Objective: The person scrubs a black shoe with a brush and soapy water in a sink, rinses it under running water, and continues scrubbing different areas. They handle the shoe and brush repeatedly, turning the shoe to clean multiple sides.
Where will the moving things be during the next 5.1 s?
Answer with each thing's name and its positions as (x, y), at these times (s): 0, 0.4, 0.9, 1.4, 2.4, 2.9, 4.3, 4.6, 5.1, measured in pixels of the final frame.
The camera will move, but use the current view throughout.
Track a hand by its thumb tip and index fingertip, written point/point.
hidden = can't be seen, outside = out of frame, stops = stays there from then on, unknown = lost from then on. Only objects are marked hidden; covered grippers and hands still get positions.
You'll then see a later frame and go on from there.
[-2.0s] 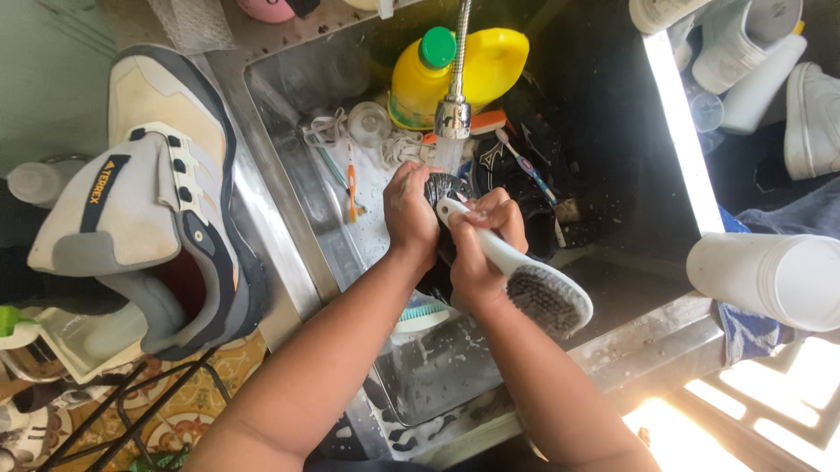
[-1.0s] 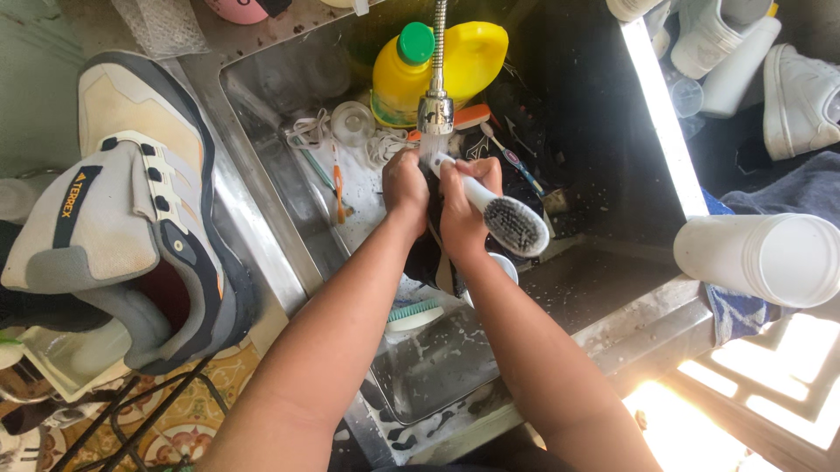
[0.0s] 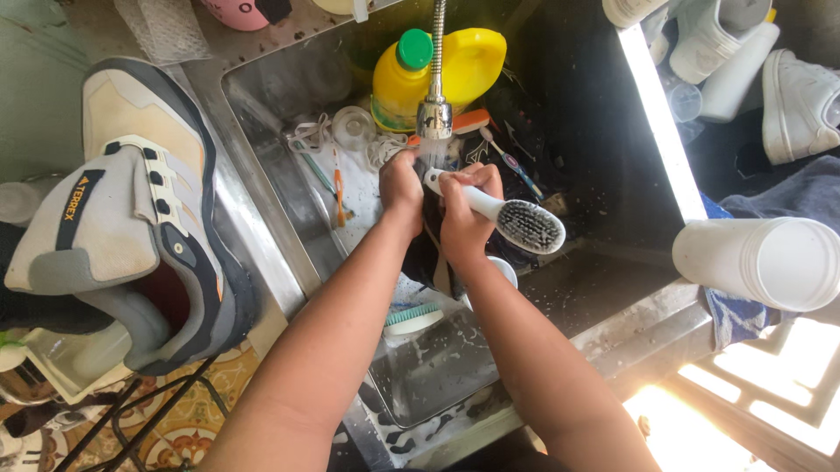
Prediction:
black shoe with pink-marked sole: (429, 236) (428, 237) (452, 233) (448, 241) (454, 246) (448, 254) (459, 213) (459, 211) (444, 235)
white scrub brush with dark bristles: (500, 211) (519, 212) (546, 279) (538, 268) (559, 241) (547, 238) (544, 273) (548, 271) (597, 230)
left hand: (408, 150)/(425, 150) (415, 161)/(433, 168) (440, 156)/(465, 183) (437, 159)/(458, 181) (447, 166)/(459, 188) (449, 171)/(461, 193) (433, 172)/(448, 169) (435, 174)/(450, 172) (424, 162)/(440, 172)
right hand: (445, 173)/(463, 182) (470, 164)/(487, 176) (501, 222)/(527, 226) (484, 217)/(509, 223) (505, 196)/(530, 201) (485, 205)/(513, 204) (491, 209)/(512, 223) (490, 216)/(513, 222) (549, 187)/(563, 198)

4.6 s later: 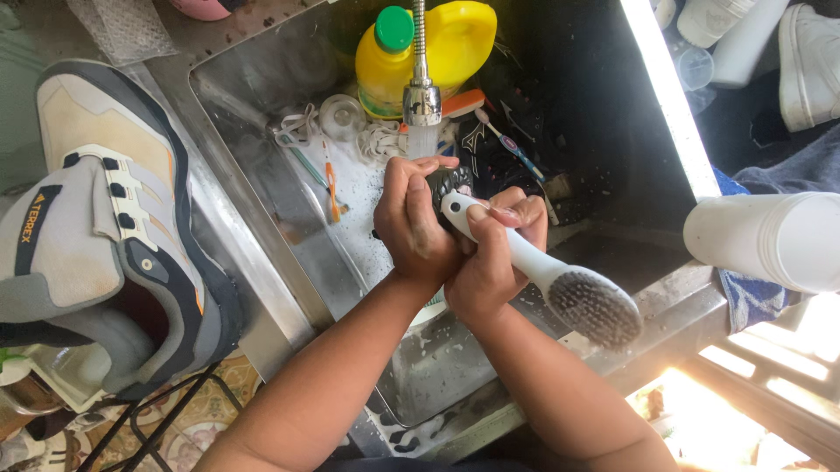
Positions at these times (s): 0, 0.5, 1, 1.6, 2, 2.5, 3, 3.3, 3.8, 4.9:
black shoe with pink-marked sole: (446, 210) (437, 233) (434, 220) (428, 231) (427, 238) (430, 240) (429, 251) (428, 248) (428, 246) (428, 234)
white scrub brush with dark bristles: (542, 269) (594, 222) (568, 193) (497, 172) (517, 186) (531, 225) (512, 204) (497, 195) (497, 192) (520, 208)
left hand: (418, 173)/(436, 169) (412, 157)/(430, 167) (406, 137)/(425, 142) (408, 139)/(422, 147) (405, 145)/(427, 157) (400, 131)/(441, 159) (406, 151)/(424, 161) (409, 164)/(428, 165) (405, 163)/(424, 164) (408, 148)/(431, 155)
right hand: (480, 213)/(503, 219) (541, 179)/(557, 190) (507, 155)/(524, 160) (448, 145)/(460, 136) (462, 151)/(472, 158) (471, 176)/(491, 182) (442, 174)/(464, 173) (434, 167)/(455, 167) (439, 163)/(462, 170) (472, 169)/(496, 182)

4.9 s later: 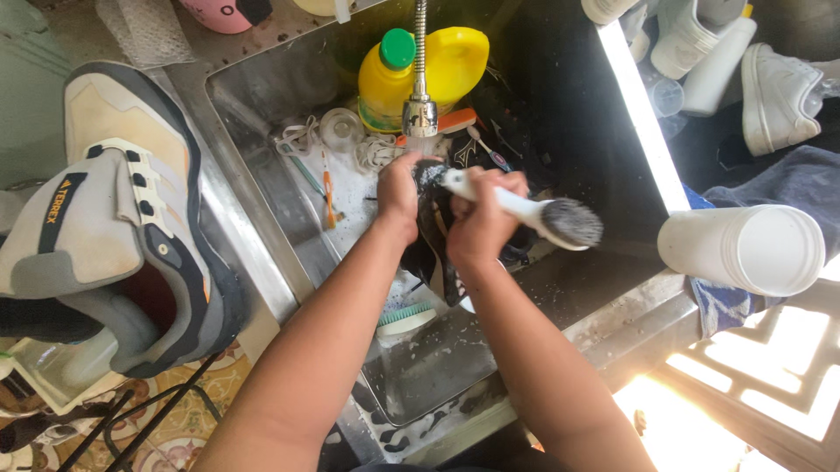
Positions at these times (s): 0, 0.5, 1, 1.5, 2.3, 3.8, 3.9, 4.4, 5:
black shoe with pink-marked sole: (432, 233) (452, 216) (448, 206) (444, 215) (444, 215) (445, 230) (444, 230) (441, 243) (436, 251)
white scrub brush with dark bristles: (522, 208) (571, 251) (537, 257) (530, 246) (530, 238) (547, 221) (549, 221) (545, 221) (506, 248)
left hand: (416, 150)/(437, 158) (411, 136)/(469, 157) (399, 138)/(457, 159) (409, 155)/(446, 162) (409, 160)/(444, 166) (428, 161)/(457, 170) (426, 158)/(457, 169) (428, 156)/(456, 169) (427, 165)/(451, 167)
right hand: (478, 171)/(500, 184) (533, 198)/(551, 209) (490, 201)/(510, 211) (476, 186)/(498, 200) (475, 183)/(498, 200) (490, 175)/(517, 189) (493, 175)/(519, 187) (481, 180)/(508, 183) (442, 194)/(471, 199)

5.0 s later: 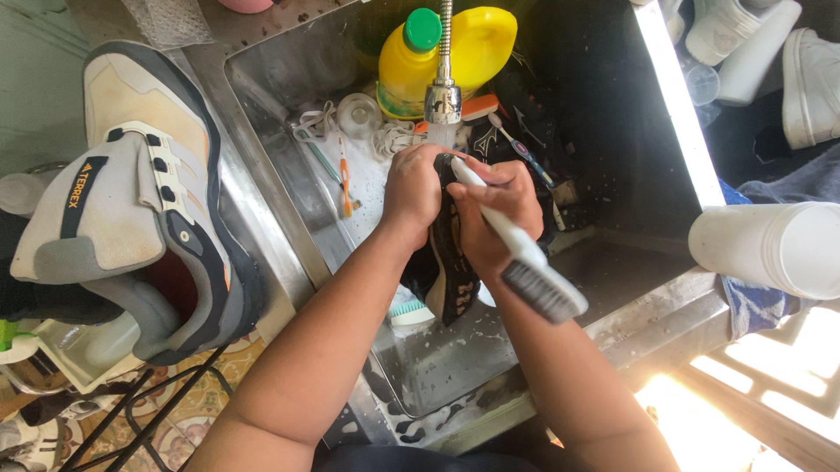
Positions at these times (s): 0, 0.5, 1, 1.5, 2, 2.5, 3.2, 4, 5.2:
black shoe with pink-marked sole: (445, 244) (438, 236) (443, 233) (444, 235) (439, 241) (437, 233) (443, 228) (447, 232) (444, 225)
white scrub brush with dark bristles: (517, 241) (526, 187) (526, 185) (522, 193) (505, 200) (508, 189) (527, 186) (554, 196) (534, 246)
left hand: (436, 156)/(460, 159) (421, 149)/(432, 156) (433, 144)/(449, 147) (429, 144)/(442, 151) (419, 149)/(432, 159) (413, 146)/(429, 154) (415, 160)/(431, 162) (437, 147)/(461, 158) (423, 141)/(454, 159)
right hand: (451, 186)/(481, 190) (487, 149)/(498, 149) (481, 156)/(495, 153) (469, 165)/(484, 162) (455, 168)/(462, 167) (464, 160)/(474, 163) (476, 152)/(489, 157) (510, 149)/(524, 150) (478, 194)/(501, 202)

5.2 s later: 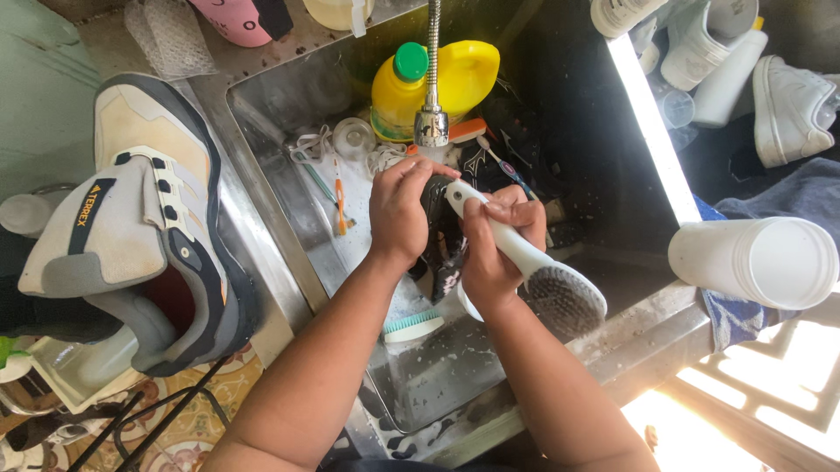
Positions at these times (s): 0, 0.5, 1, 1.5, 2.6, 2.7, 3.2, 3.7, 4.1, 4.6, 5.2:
black shoe with pink-marked sole: (442, 239) (437, 235) (437, 246) (439, 253) (433, 247) (433, 243) (436, 245) (434, 254) (434, 253) (442, 235) (445, 215)
white scrub brush with dark bristles: (528, 260) (571, 242) (538, 236) (528, 234) (526, 200) (519, 200) (514, 194) (518, 202) (528, 197) (586, 233) (536, 259)
left hand: (423, 161)/(452, 177) (395, 152)/(427, 157) (414, 157)/(443, 167) (419, 163)/(450, 176) (416, 163)/(427, 170) (413, 161)/(428, 168) (423, 159)/(444, 162) (434, 168)/(450, 179) (436, 166)/(448, 177) (414, 150)/(445, 161) (414, 159)/(451, 165)
right hand: (474, 210)/(496, 217) (522, 196)/(544, 203) (481, 201)/(502, 198) (463, 196)/(487, 199) (487, 169)/(491, 166) (478, 170)/(488, 166) (462, 175)/(476, 169) (461, 181)/(478, 179) (466, 180)/(485, 178) (535, 182)/(553, 186) (493, 213)/(515, 214)

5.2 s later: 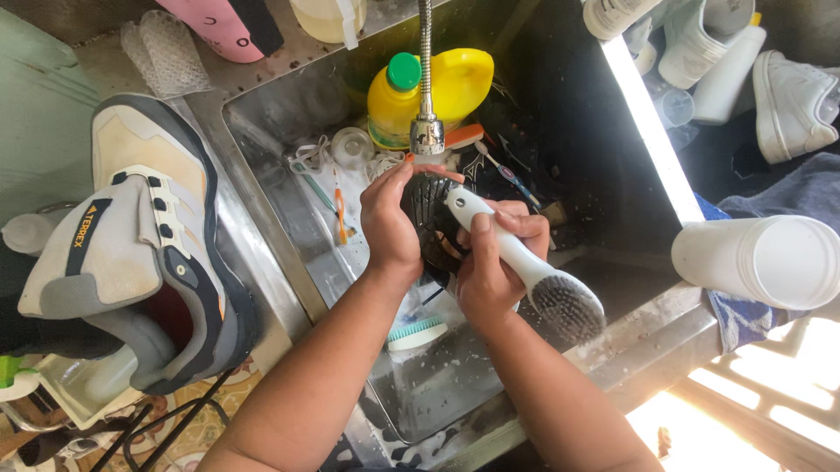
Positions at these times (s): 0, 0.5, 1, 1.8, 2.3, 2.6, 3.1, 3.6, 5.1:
black shoe with pink-marked sole: (434, 223) (435, 232) (446, 231) (441, 246) (435, 246) (434, 244) (435, 251) (435, 242) (441, 249)
white scrub brush with dark bristles: (526, 264) (523, 253) (530, 236) (533, 229) (514, 209) (508, 204) (500, 200) (506, 204) (504, 212)
left hand: (401, 168)/(439, 172) (405, 171)/(443, 178) (416, 177)/(449, 183) (418, 180)/(447, 186) (414, 168)/(428, 174) (412, 162)/(427, 167) (409, 169)/(426, 175) (411, 166)/(428, 172) (423, 169)/(439, 176)
right hand: (481, 220)/(503, 220) (471, 215)/(491, 215) (485, 207)/(504, 200) (483, 202)/(496, 198) (480, 181)/(485, 174) (470, 177)/(478, 173) (460, 177)/(469, 172) (465, 180)/(477, 178) (459, 179)/(471, 175)

